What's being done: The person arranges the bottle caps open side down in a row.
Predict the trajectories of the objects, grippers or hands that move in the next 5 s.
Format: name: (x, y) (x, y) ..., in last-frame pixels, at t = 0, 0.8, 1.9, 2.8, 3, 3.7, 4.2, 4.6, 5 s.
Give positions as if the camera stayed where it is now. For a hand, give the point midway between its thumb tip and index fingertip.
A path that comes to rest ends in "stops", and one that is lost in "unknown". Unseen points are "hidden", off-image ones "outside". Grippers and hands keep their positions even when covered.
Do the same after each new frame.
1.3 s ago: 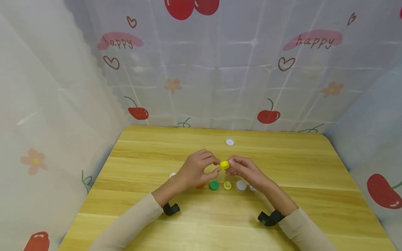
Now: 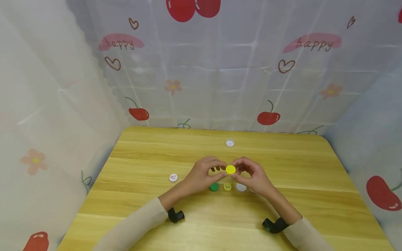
plain yellow bottle cap: (231, 169) (265, 186) (264, 188) (264, 188) (264, 188) (264, 188) hidden hidden hidden
white bottle cap: (230, 144) (230, 144) hidden (229, 144) (230, 144) (230, 145) (228, 160) (227, 165) (226, 169)
left hand: (229, 172) (264, 187) (239, 152) (230, 145) (230, 145) (228, 145) (226, 161) (222, 162) (221, 170)
right hand: (234, 173) (267, 188) (250, 164) (233, 145) (233, 146) (233, 147) (232, 162) (231, 167) (230, 172)

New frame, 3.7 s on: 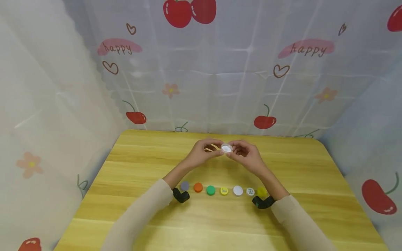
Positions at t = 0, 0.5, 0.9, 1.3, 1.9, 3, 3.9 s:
white bottle cap: (226, 149) (224, 162) (222, 167) (222, 172) (218, 165) (223, 171) (231, 181)
left hand: (225, 149) (222, 164) (219, 165) (217, 173) (215, 168) (221, 174) (231, 182)
right hand: (229, 150) (228, 165) (227, 170) (226, 175) (228, 168) (228, 173) (234, 184)

